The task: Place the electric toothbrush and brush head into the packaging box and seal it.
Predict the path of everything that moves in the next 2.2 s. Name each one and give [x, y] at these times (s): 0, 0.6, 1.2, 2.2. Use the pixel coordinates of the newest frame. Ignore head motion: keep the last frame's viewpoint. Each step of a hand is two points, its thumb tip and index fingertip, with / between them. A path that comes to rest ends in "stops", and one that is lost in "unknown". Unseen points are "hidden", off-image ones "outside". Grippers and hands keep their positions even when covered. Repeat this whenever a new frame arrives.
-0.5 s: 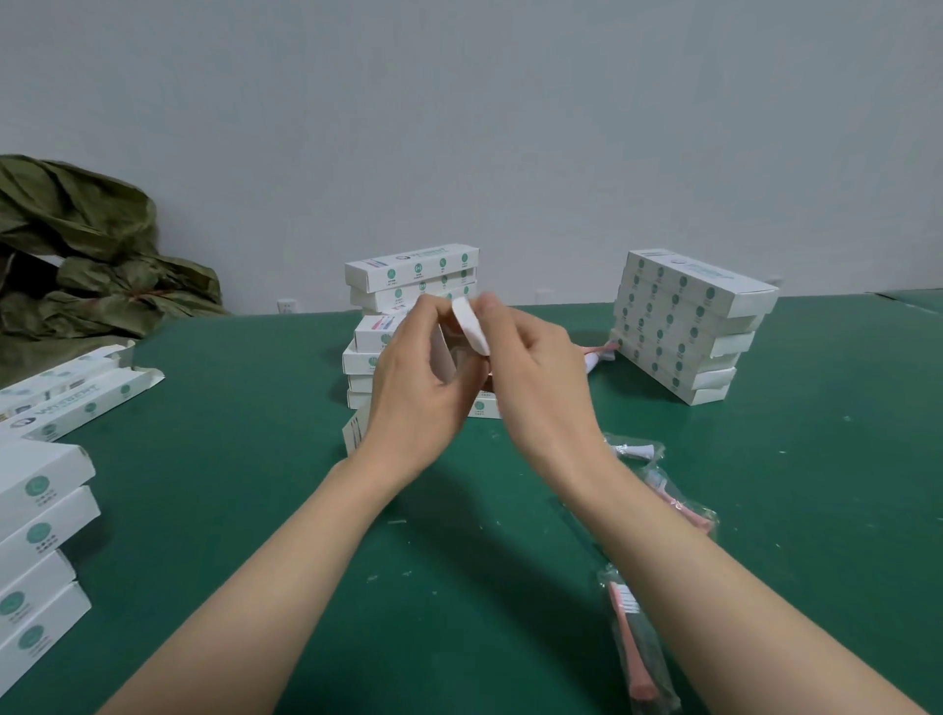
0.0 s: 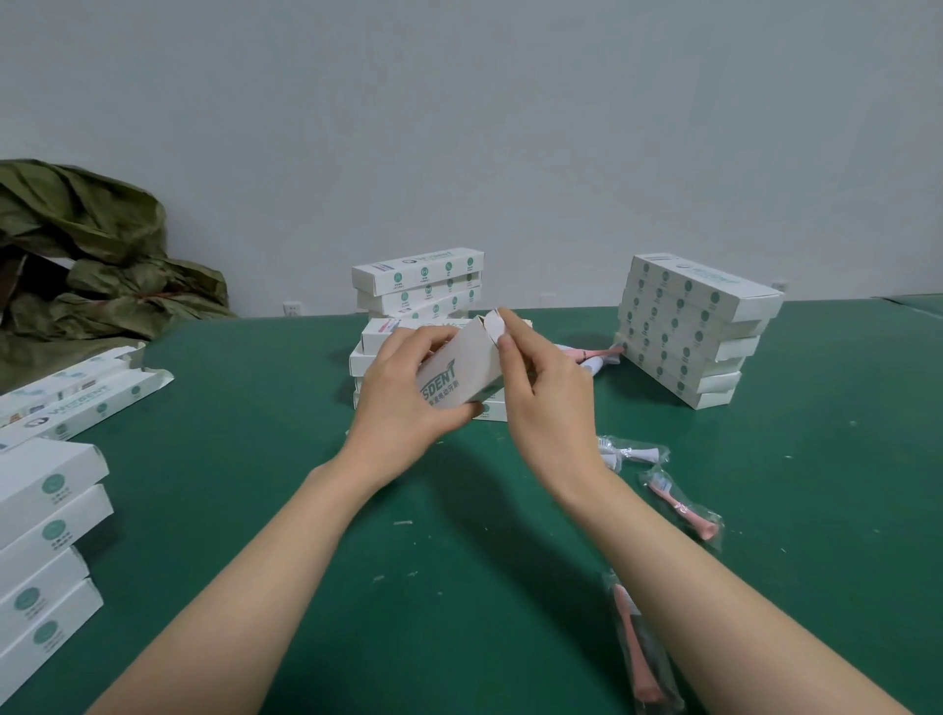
white toothbrush packaging box: [439, 377] [432, 393] [436, 339] [453, 313]
left hand: [479, 407]/[466, 336] [478, 411]/[478, 340] [454, 369]/[438, 283] [405, 462]/[400, 445]
right hand: [509, 335]/[494, 306] [517, 342]/[501, 321] [471, 348]/[498, 281] [515, 323]/[544, 319]

